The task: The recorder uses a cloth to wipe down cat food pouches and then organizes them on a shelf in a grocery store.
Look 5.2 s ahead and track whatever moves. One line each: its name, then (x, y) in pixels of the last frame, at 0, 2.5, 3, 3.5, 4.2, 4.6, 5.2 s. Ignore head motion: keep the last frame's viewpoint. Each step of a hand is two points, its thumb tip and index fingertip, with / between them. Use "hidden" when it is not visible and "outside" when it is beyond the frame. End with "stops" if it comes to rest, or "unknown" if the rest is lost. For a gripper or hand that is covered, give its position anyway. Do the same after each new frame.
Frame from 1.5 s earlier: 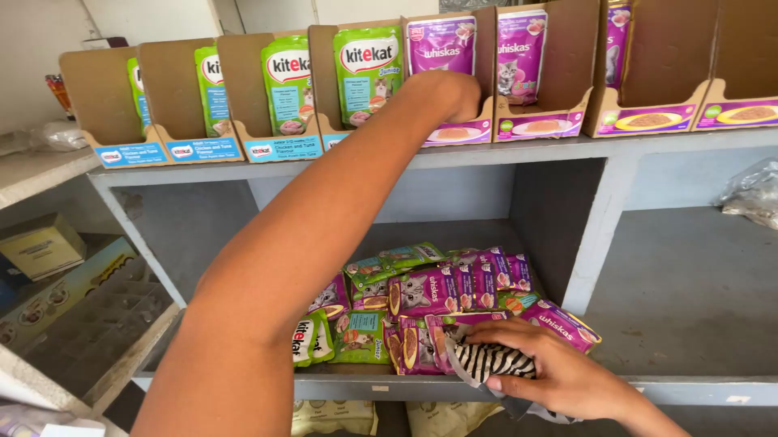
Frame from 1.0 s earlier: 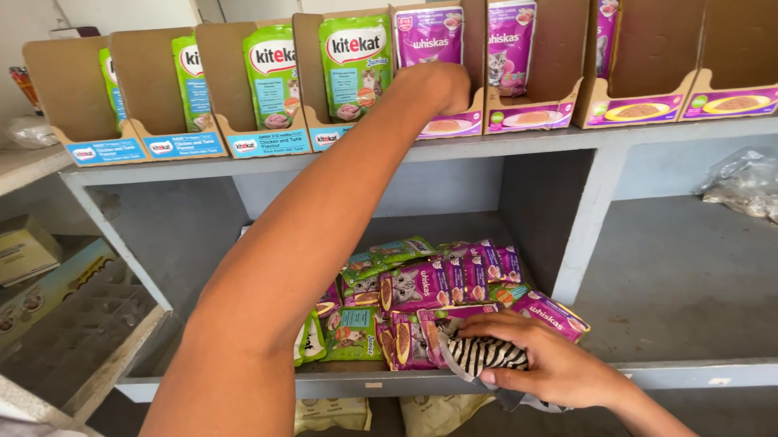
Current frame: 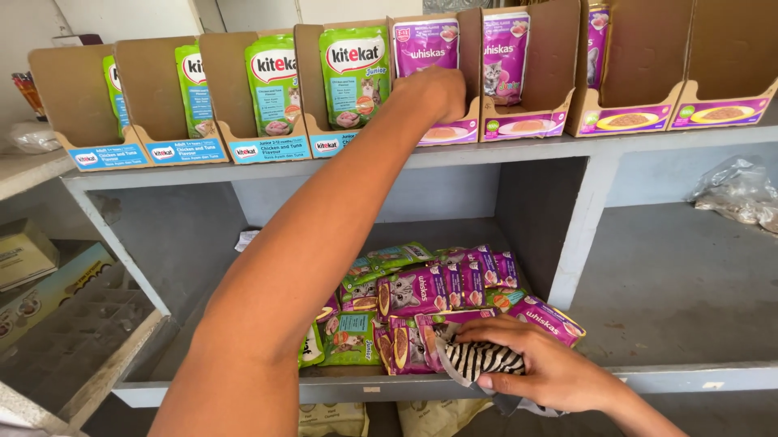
zebra-striped cloth: (483, 361) hidden outside (557, 371) (455, 301) (464, 288) (457, 296)
pink Whiskas Junior pouch: (442, 324) (442, 324) (465, 342) (443, 288) (428, 292) (435, 300) (440, 304)
left hand: (441, 109)/(447, 104) (382, 299)/(370, 303) (465, 360)/(448, 306) (446, 302)/(433, 284) (387, 283)/(444, 268) (391, 286)/(452, 271) (386, 296)/(451, 279)

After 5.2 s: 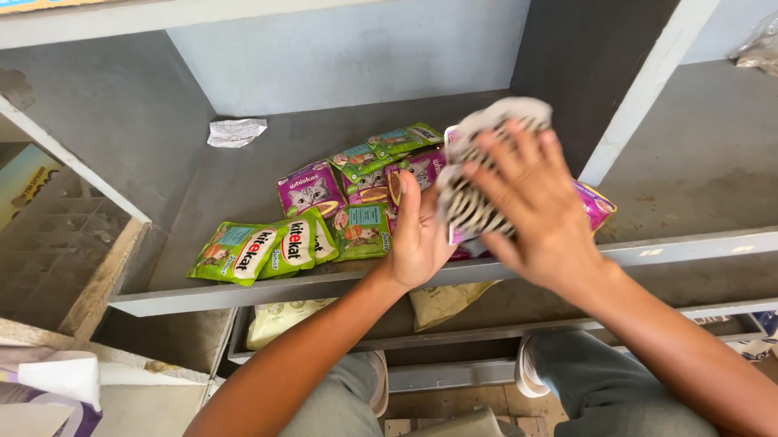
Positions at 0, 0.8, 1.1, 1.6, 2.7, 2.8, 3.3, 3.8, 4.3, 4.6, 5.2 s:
zebra-striped cloth: (489, 172) (478, 199) (468, 206) (495, 176) (489, 190) (510, 169) (468, 211) (484, 193) (490, 178) (492, 177) (481, 191)
pink Whiskas Junior pouch: (486, 177) (490, 175) (483, 168) (476, 174) (488, 183) (479, 167) (464, 163) (475, 167) (481, 186) (474, 180) (464, 165)
left hand: (401, 178)/(478, 154) (400, 174)/(472, 155) (390, 172)/(471, 163) (392, 175)/(470, 149) (407, 170)/(488, 157) (383, 165)/(478, 143) (422, 164)/(461, 161) (404, 166)/(476, 147) (415, 173)/(487, 154) (399, 164)/(476, 137) (417, 163)/(462, 149)
right hand: (479, 240)/(466, 175) (466, 251)/(459, 179) (460, 261)/(451, 187) (471, 249)/(468, 180) (480, 254)/(462, 190) (487, 242)/(479, 175) (470, 264)/(453, 199) (476, 254)/(463, 187) (479, 247)/(468, 177) (480, 251)/(465, 184) (475, 260)/(459, 194)

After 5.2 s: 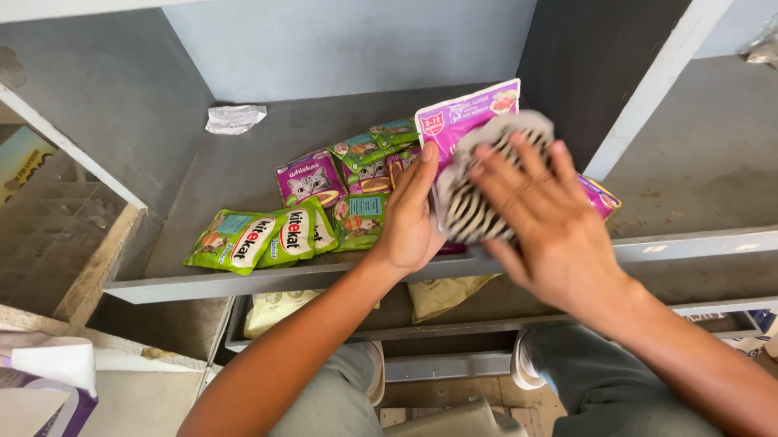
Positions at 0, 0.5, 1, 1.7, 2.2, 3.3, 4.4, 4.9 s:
zebra-striped cloth: (490, 180) (479, 198) (491, 172) (485, 189) (485, 184) (463, 214) (489, 181) (469, 214)
pink Whiskas Junior pouch: (474, 152) (477, 149) (482, 155) (488, 181) (468, 149) (465, 148) (474, 164) (467, 141)
left hand: (425, 149)/(471, 136) (423, 150)/(462, 136) (391, 146)/(479, 133) (422, 154)/(496, 141) (389, 142)/(468, 129) (399, 144)/(462, 132) (409, 149)/(472, 131) (402, 139)/(455, 123)
right hand: (481, 250)/(467, 183) (483, 251)/(466, 188) (481, 247)/(467, 179) (481, 247)/(464, 177) (476, 254)/(459, 190) (469, 277)/(443, 222) (479, 252)/(458, 191) (471, 271)/(443, 212)

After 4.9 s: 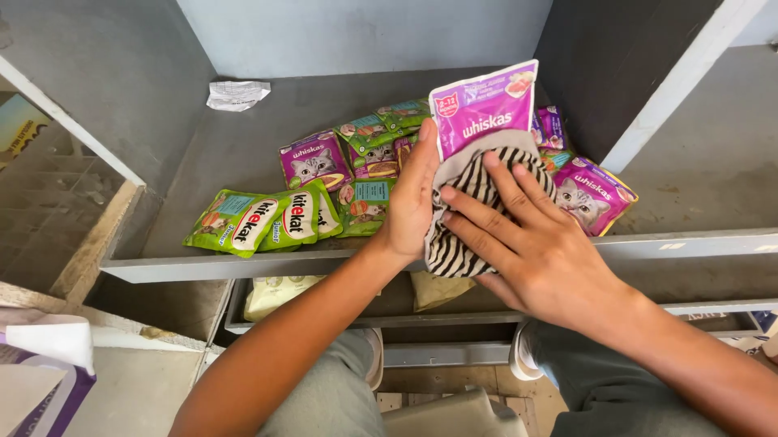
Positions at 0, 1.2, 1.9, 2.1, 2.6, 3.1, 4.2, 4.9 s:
zebra-striped cloth: (484, 206) (494, 191) (491, 195) (505, 177) (484, 196) (522, 164) (483, 194) (492, 186)
pink Whiskas Junior pouch: (485, 131) (482, 135) (486, 143) (486, 140) (456, 125) (439, 126) (430, 119) (437, 117)
left hand: (418, 127)/(473, 112) (445, 143)/(479, 140) (449, 153)/(482, 145) (452, 141)/(500, 131) (411, 124)/(478, 109) (391, 111)/(464, 80) (376, 112)/(455, 79) (386, 108)/(468, 88)
right hand: (484, 265)/(458, 204) (487, 258)/(467, 193) (489, 251)/(470, 192) (494, 245)/(481, 181) (485, 258)/(464, 197) (516, 219)/(510, 157) (484, 252)/(465, 189) (491, 244)/(467, 186)

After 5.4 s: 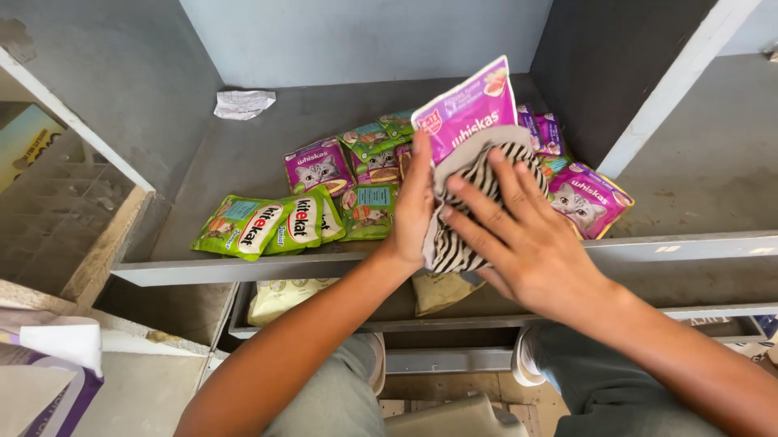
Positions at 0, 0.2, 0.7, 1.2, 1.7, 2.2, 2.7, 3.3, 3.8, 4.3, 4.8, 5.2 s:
zebra-striped cloth: (479, 202) (504, 166) (477, 195) (493, 183) (491, 183) (484, 205) (501, 177) (483, 189) (476, 194) (515, 148) (494, 160) (516, 149)
pink Whiskas Junior pouch: (472, 134) (470, 135) (478, 138) (482, 139) (465, 133) (473, 134) (435, 119) (431, 125) (487, 138) (503, 161) (493, 168) (491, 159)
left hand: (413, 137)/(476, 137) (388, 140)/(478, 122) (404, 142)/(481, 132) (407, 144)/(486, 132) (392, 134)/(477, 116) (405, 133)/(477, 130) (389, 111)/(459, 90) (386, 117)/(451, 88) (405, 137)/(486, 154) (426, 150)/(493, 131) (420, 148)/(489, 126) (405, 136)/(497, 114)
right hand: (481, 255)/(461, 195) (489, 241)/(478, 173) (483, 256)/(458, 196) (483, 252)/(468, 187) (484, 253)/(462, 194) (483, 259)/(462, 200) (490, 249)/(467, 187) (480, 246)/(466, 183) (478, 249)/(455, 192) (482, 225)/(485, 147) (485, 231)/(475, 154) (490, 220)/(488, 151)

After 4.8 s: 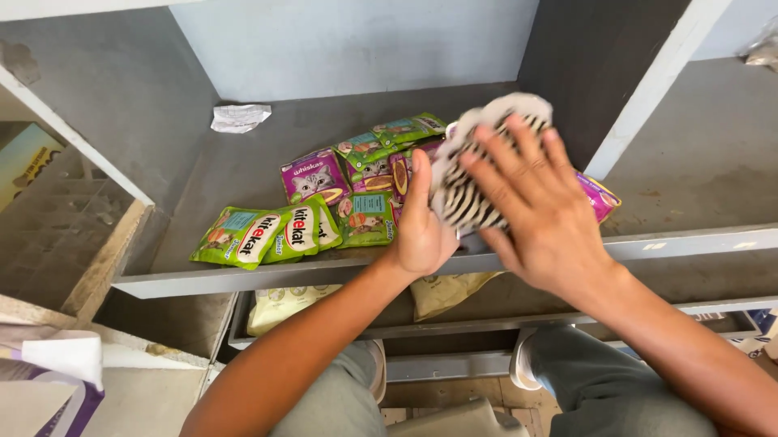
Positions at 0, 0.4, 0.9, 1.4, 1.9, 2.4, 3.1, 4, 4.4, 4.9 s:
zebra-striped cloth: (486, 165) (507, 154) (477, 183) (554, 179) (640, 130) (485, 187) (494, 167) (487, 188) (488, 175) (515, 161)
pink Whiskas Junior pouch: (486, 172) (484, 164) (492, 158) (503, 148) (472, 143) (492, 159) (492, 159) (499, 156) (495, 163) (496, 162)
left hand: (414, 155)/(481, 132) (398, 143)/(488, 120) (406, 146)/(492, 139) (481, 152)/(457, 92) (433, 132)/(464, 94) (414, 153)/(484, 135) (418, 158)/(483, 138) (424, 159)/(488, 143) (420, 158)/(490, 144) (414, 152)/(497, 132)
right hand: (480, 234)/(467, 160) (484, 224)/(480, 156) (470, 239)/(461, 174) (521, 192)/(530, 169) (659, 179)/(655, 156) (474, 246)/(461, 174) (476, 247)/(458, 178) (479, 258)/(459, 182) (474, 253)/(458, 179) (496, 216)/(508, 139)

